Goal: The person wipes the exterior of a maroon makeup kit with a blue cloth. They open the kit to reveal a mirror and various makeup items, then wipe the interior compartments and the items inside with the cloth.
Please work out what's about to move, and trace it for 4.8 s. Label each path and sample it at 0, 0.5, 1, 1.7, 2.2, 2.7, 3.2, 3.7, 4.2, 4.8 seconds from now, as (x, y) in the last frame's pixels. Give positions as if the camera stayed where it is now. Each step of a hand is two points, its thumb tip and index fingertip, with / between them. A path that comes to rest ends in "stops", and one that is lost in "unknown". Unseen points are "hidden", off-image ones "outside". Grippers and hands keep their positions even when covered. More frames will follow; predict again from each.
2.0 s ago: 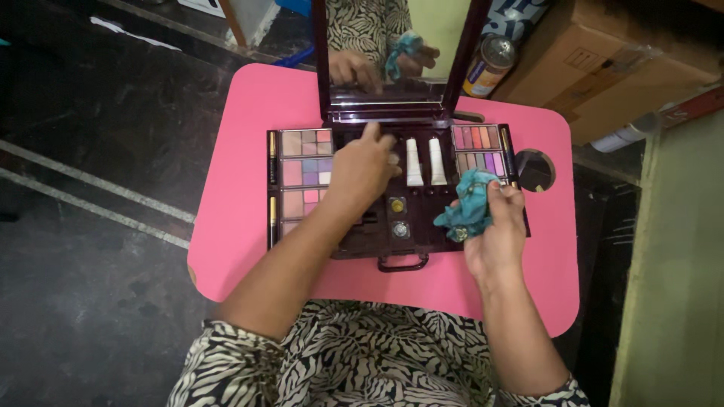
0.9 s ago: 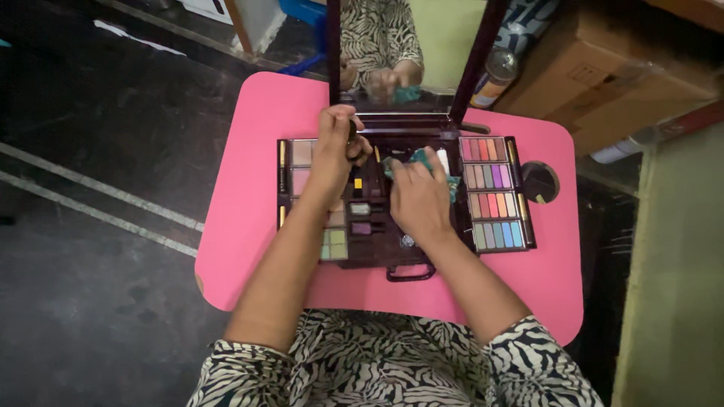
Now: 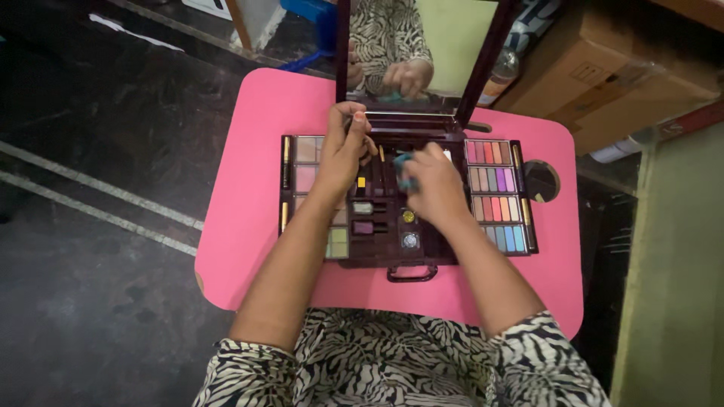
blue cloth: (404, 171) (411, 176) (409, 174) (411, 156) (411, 169) (430, 138) (460, 205) (474, 212) stops
small beige makeup pot: hidden hidden hidden hidden hidden hidden (405, 150) (410, 168) hidden hidden
left hand: (360, 114)/(363, 110) (360, 114)/(361, 110) (366, 115)/(365, 112) (368, 116)/(366, 112) (370, 117)/(366, 111) (371, 121)/(366, 115) (399, 161)/(405, 137) (408, 181)/(422, 161) (411, 177)/(410, 170) (413, 170)/(424, 156)
right hand: (410, 190)/(408, 177) (405, 205)/(406, 192) (414, 207)/(406, 199) (392, 184)/(387, 151) (417, 202)/(401, 191) (433, 144)/(430, 132) (464, 207)/(465, 190) (478, 207)/(482, 194) stops

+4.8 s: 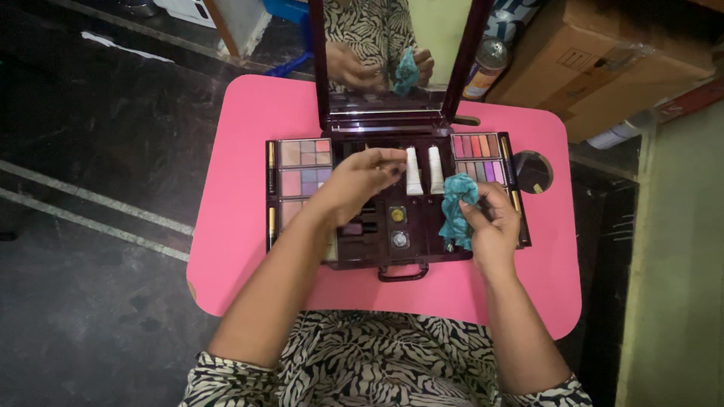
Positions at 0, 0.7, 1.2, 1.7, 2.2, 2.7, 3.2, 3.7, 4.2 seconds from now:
blue cloth: (458, 209) (456, 209) (457, 211) (453, 214) (452, 214) (379, 135) (376, 138) (412, 129) (377, 148)
small black sharpener: (386, 153) (386, 153) hidden hidden hidden (365, 124) stops
left hand: (393, 173)/(403, 159) (395, 202)/(393, 195) (390, 175)/(391, 174) (386, 150)/(382, 150) (387, 149)/(383, 147) (355, 124)/(354, 123) stops
right hand: (461, 204)/(463, 190) (460, 203)/(462, 191) (460, 205)/(462, 193) (457, 210)/(460, 195) (456, 209)/(459, 195) (392, 167)/(382, 146) (388, 162)/(385, 150) (403, 127)/(407, 115) (390, 160)/(377, 126)

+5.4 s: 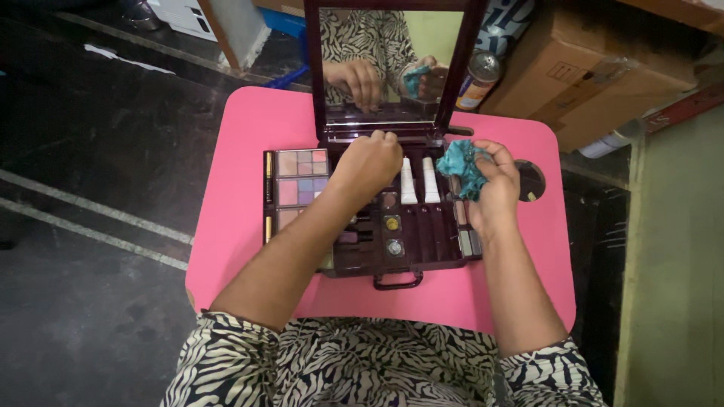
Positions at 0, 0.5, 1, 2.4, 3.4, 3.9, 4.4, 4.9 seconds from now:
blue cloth: (462, 167) (461, 171) (452, 211) (418, 173) (402, 153) (418, 193) (398, 178) (424, 161)
white cosmetic tube: (407, 182) (407, 182) (407, 182) (328, 169) (360, 147) (376, 157) stops
white cosmetic tube: (430, 181) (430, 181) (426, 182) (319, 147) hidden hidden hidden hidden
small black sharpener: hidden (395, 153) hidden (382, 163) hidden hidden hidden hidden
left hand: (387, 158)/(384, 156) (385, 163)/(390, 148) (412, 188)/(404, 160) (328, 125)/(324, 112) (372, 146)/(365, 125) (378, 165)/(380, 142) (376, 166)/(381, 144) (381, 168)/(383, 147)
right hand: (480, 158)/(475, 144) (479, 153)/(473, 143) (428, 195)/(426, 157) (404, 170)/(409, 169) (406, 184)/(399, 156) (434, 171)/(421, 165) (413, 198)/(395, 165) (432, 175)/(424, 164)

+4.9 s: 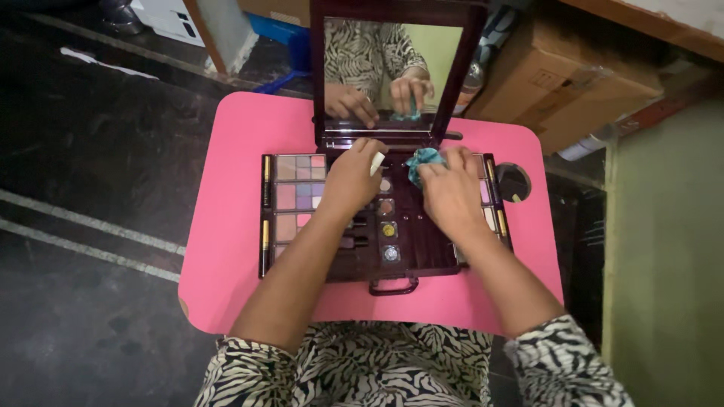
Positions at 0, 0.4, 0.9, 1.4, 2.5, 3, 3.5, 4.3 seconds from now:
blue cloth: (424, 164) (424, 199) (429, 169) (429, 161) (405, 193) (417, 210) (407, 227) (450, 219)
right hand: (432, 178)/(424, 167) (436, 191)/(420, 172) (434, 205)/(412, 175) (431, 190)/(428, 169) (420, 208)/(407, 188) (419, 256)/(414, 243) (438, 233)/(430, 220) (451, 225)/(444, 206)

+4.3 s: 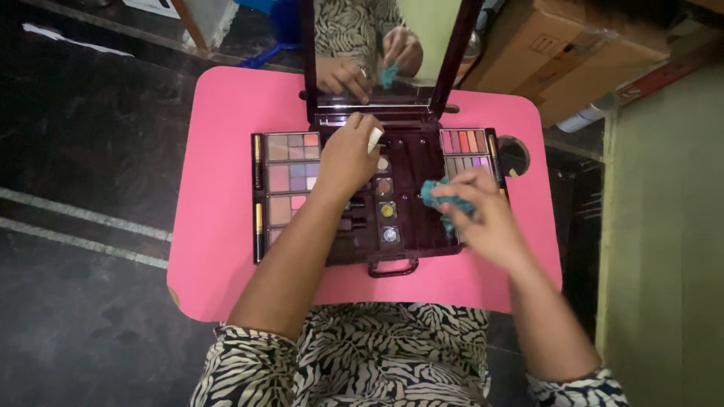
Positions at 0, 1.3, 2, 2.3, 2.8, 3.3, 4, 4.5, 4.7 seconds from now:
blue cloth: (446, 200) (441, 191) (441, 191) (452, 197) (410, 185) (463, 230) (426, 212) (416, 206) (425, 208)
white cosmetic tube: (373, 139) (378, 133) (376, 132) (378, 136) (371, 141) (380, 129) (431, 158) stops
left hand: (378, 147)/(377, 129) (380, 144)/(379, 127) (380, 147)/(380, 127) (380, 143)/(378, 125) (378, 144)/(375, 126) (391, 129)/(379, 113) (412, 146)/(403, 135) (394, 144)/(397, 125) (411, 134)/(417, 117)
right hand: (447, 206)/(439, 186) (442, 227)/(418, 194) (445, 221)/(441, 202) (442, 223)/(444, 214) (445, 199)/(428, 184) (448, 199)/(451, 174) (421, 184)/(418, 151) (420, 172)/(418, 159) (428, 172)/(435, 144)

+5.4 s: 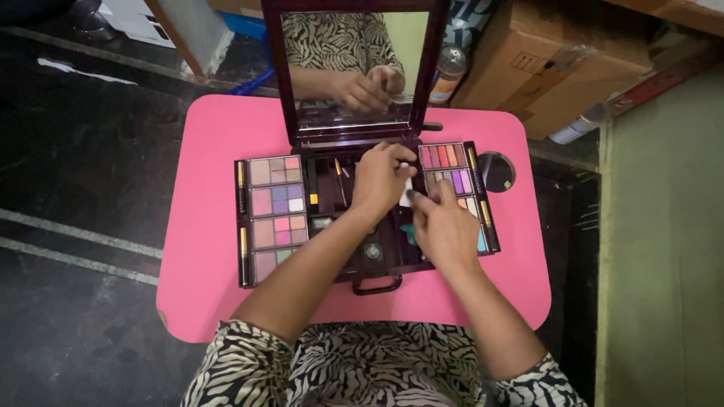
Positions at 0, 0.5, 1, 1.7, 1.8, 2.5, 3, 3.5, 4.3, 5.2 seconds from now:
blue cloth: (408, 233) (476, 212) (476, 250) (471, 257) (480, 257) (481, 274) (483, 272) (482, 272) (477, 194) (459, 199)
coral and peach eyeshadow palette: (467, 206) (467, 206) (467, 206) (450, 200) (420, 199) (375, 220) (375, 220) (375, 220) (375, 220) hidden
blue and grey eyeshadow palette: (481, 241) (481, 241) (481, 241) (481, 241) (481, 241) (481, 241) (481, 241) (463, 239) (372, 216) (370, 210)
left hand: (414, 175)/(410, 157) (408, 185)/(417, 169) (443, 211)/(425, 196) (430, 196)/(419, 175) (402, 187)/(399, 169) (446, 261)/(439, 219) (435, 261)/(434, 228) (436, 235)/(458, 223) (358, 250)/(368, 214) (444, 271)/(419, 197)
right hand: (418, 212)/(411, 199) (493, 176)/(488, 168) (483, 227)/(485, 208) (480, 231)/(486, 205) (488, 231)/(495, 202) (469, 259)/(472, 217) (472, 260)/(471, 218) (471, 256)/(471, 215) (491, 218)/(487, 191) (473, 222)/(465, 200)

